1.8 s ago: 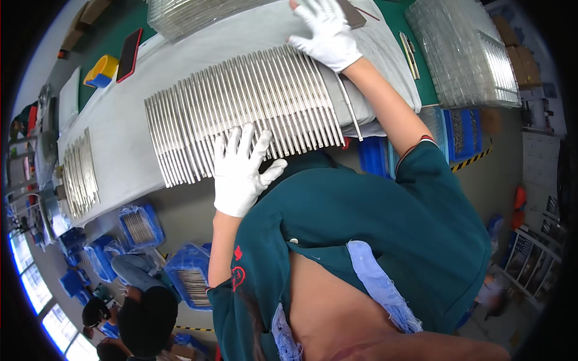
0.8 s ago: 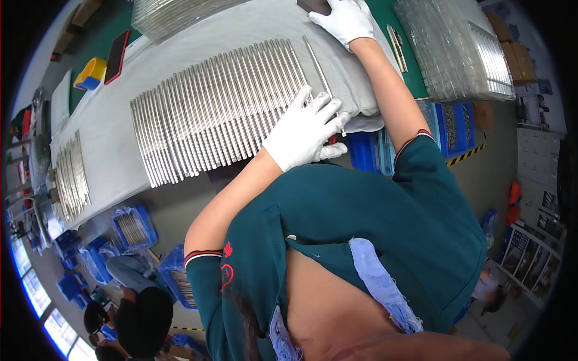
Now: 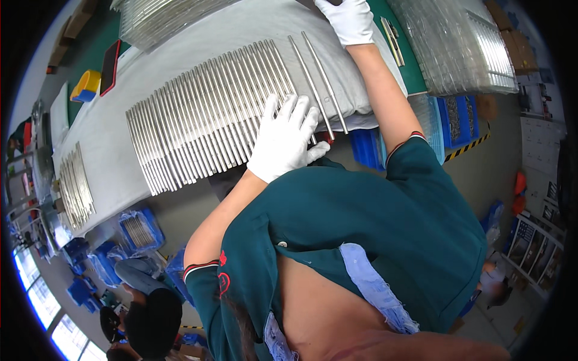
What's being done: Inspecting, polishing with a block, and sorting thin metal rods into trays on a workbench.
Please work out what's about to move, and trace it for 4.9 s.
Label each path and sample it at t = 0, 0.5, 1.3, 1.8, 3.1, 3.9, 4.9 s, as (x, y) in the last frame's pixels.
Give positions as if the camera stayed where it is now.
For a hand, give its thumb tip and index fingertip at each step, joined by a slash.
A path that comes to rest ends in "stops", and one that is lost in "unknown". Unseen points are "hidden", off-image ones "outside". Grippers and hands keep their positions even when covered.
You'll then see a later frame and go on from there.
dark brown sanding block: (325, 3) (315, 10) (286, 69) (323, 9) (270, 36) (333, 4) (333, 4)
row of thin metal rods: (264, 96) (259, 96) (253, 102) (256, 97) (252, 101) (254, 100) (263, 100)
left hand: (323, 140)/(315, 107) (320, 137)/(317, 113) (322, 141)/(319, 116) (327, 145)/(325, 114) (318, 140)/(307, 115) (319, 145)/(307, 117) (320, 151)/(319, 128)
right hand: (318, 2)/outside (325, 18)/outside (312, 67)/(292, 44) (324, 12)/outside (298, 47)/(287, 21) (261, 70)/(243, 46) (246, 58)/(231, 39)

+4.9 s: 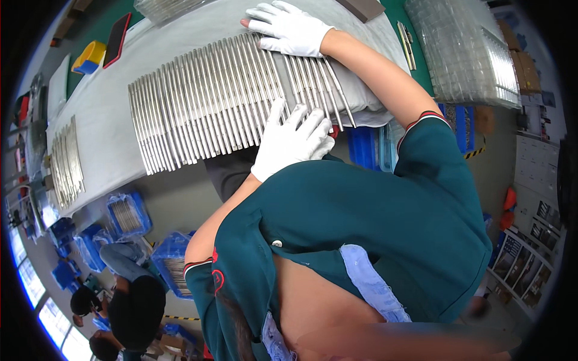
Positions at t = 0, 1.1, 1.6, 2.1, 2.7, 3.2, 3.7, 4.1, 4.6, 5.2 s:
bunch of thin metal rods: (174, 111) (174, 111) (174, 111) (174, 111) (174, 111) (174, 111) (174, 111) (174, 111) (176, 116) (194, 104)
row of thin metal rods: (275, 86) (263, 90) (283, 85) (283, 85) (307, 84) (301, 87) (307, 87) (293, 91) (254, 95) (254, 95)
left hand: (327, 144)/(328, 121) (287, 145)/(292, 119) (303, 148)/(312, 128) (303, 157)/(313, 134) (243, 149)/(233, 122) (278, 148)/(285, 124) (248, 154)/(251, 129) (274, 157)/(274, 136) (209, 155)/(189, 136) (247, 154)/(236, 133)
right hand: (262, 42)/(249, 22) (223, 57)/(209, 32) (246, 49)/(232, 24) (241, 48)/(225, 25) (180, 71)/(166, 51) (219, 58)/(204, 37) (187, 71)/(179, 48) (223, 53)/(206, 32) (148, 90)/(136, 75) (187, 73)/(168, 58)

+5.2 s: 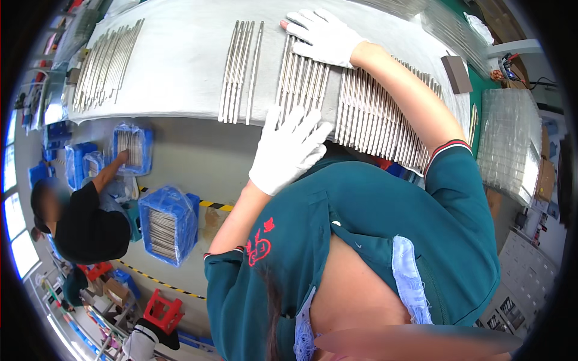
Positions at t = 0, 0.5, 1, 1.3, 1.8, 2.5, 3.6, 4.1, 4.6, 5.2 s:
dark brown sanding block: (456, 74) (456, 74) (456, 74) (456, 74) (456, 74) (461, 64) (322, 49) (286, 48) (362, 60) (313, 49)
bunch of thin metal rods: (287, 77) (275, 79) (275, 78) (265, 83) (308, 80) (314, 85) stops
left hand: (321, 150)/(325, 127) (299, 140)/(300, 115) (280, 133)/(259, 107) (269, 123)/(246, 98) (294, 137)/(279, 105) (264, 124)/(278, 98) (284, 120)/(280, 110) (286, 120)/(284, 111) (288, 118)/(281, 111) (276, 121)/(285, 109)
right hand: (295, 45)/(284, 21) (272, 43)/(265, 17) (271, 38)/(264, 16) (239, 35)/(228, 20) (360, 33)/(363, 2) (453, 75)/(467, 63) (343, 69)/(337, 36) (317, 66)/(303, 37) (378, 78)/(377, 44) (332, 64)/(319, 32)

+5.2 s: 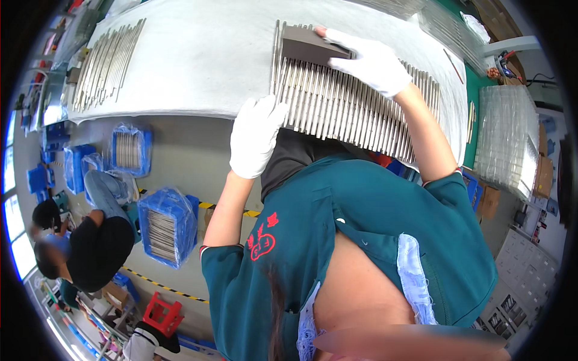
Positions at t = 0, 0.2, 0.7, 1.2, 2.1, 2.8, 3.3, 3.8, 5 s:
dark brown sanding block: (312, 47) (294, 47) (470, 78) (468, 96) stops
bunch of thin metal rods: (314, 86) (314, 86) (314, 86) (314, 86) (314, 86) (306, 83) (305, 87) (309, 91) (303, 13)
left hand: (276, 119)/(284, 106) (275, 121)/(284, 106) (286, 127)/(281, 105) (296, 134)/(279, 89) (288, 81)/(268, 58) (304, 31)/(302, 23) (309, 37)/(303, 29) (251, 94)/(258, 67) outside
right hand: (331, 62)/(318, 31) (321, 62)/(305, 35) (468, 86)/(479, 76) (410, 118)/(421, 89) (399, 124)/(404, 92) (328, 50)/(328, 32) (317, 42)/(320, 36) (351, 138)/(349, 87) (307, 13)/(284, 6)

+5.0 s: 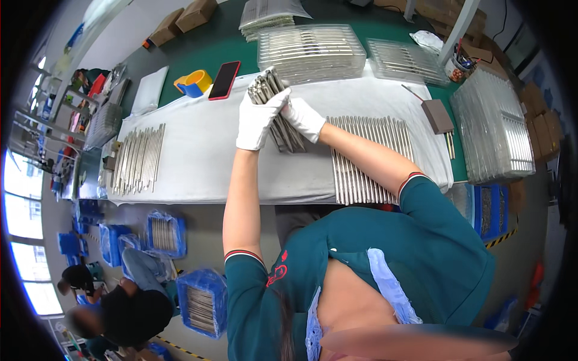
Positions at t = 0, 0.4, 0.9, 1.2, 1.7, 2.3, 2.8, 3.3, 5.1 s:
dark brown sanding block: (437, 116) (437, 116) (437, 116) (437, 116) (437, 116) (437, 116) (437, 116) (437, 116) (302, 72)
bunch of thin metal rods: (277, 110) (286, 128) (288, 137) (291, 140) (286, 139) (344, 190) (282, 133) (298, 137) (295, 137)
left hand: (287, 92)/(273, 74) (308, 127)/(292, 109) (308, 138)/(297, 124) (310, 140)/(301, 123) (306, 139)/(299, 120) (338, 184)/(337, 174) (299, 125)/(277, 101) (322, 134)/(296, 110) (307, 117)/(294, 109)
right hand: (278, 111)/(265, 106) (285, 160)/(272, 148) (298, 176)/(290, 156) (335, 162)/(328, 140) (333, 171)/(324, 171) (338, 170)/(324, 195) (297, 170)/(292, 154) (294, 167)/(283, 153) (318, 86)/(297, 66)

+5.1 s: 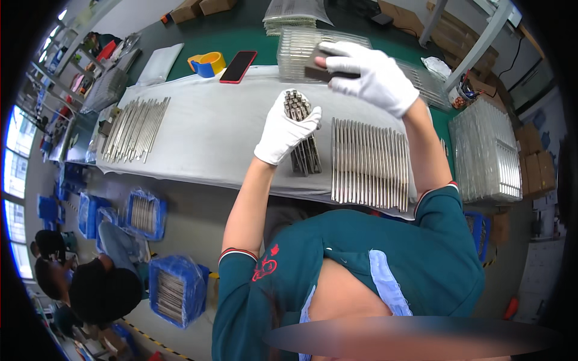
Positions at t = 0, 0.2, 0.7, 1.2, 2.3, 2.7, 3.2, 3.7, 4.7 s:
dark brown sanding block: (331, 67) (331, 82) (315, 100) (384, 114) stops
bunch of thin metal rods: (302, 131) (303, 131) (309, 143) (309, 133) (296, 123) (272, 122) (281, 127) stops
small handful of metal rods: hidden hidden hidden hidden hidden (271, 99) (315, 36) (321, 40) (319, 35)
left hand: (317, 114)/(306, 104) (321, 119)/(309, 105) (333, 125)/(317, 103) (330, 123)/(309, 105) (307, 102)/(302, 104) (255, 99)/(269, 97) (266, 104)/(272, 105) stops
right hand: (337, 85)/(321, 63) (336, 93)/(318, 73) (328, 119)/(311, 95) (321, 163)/(311, 126) (290, 146)/(287, 145) (283, 120)/(292, 114) (337, 42)/(336, 36) stops

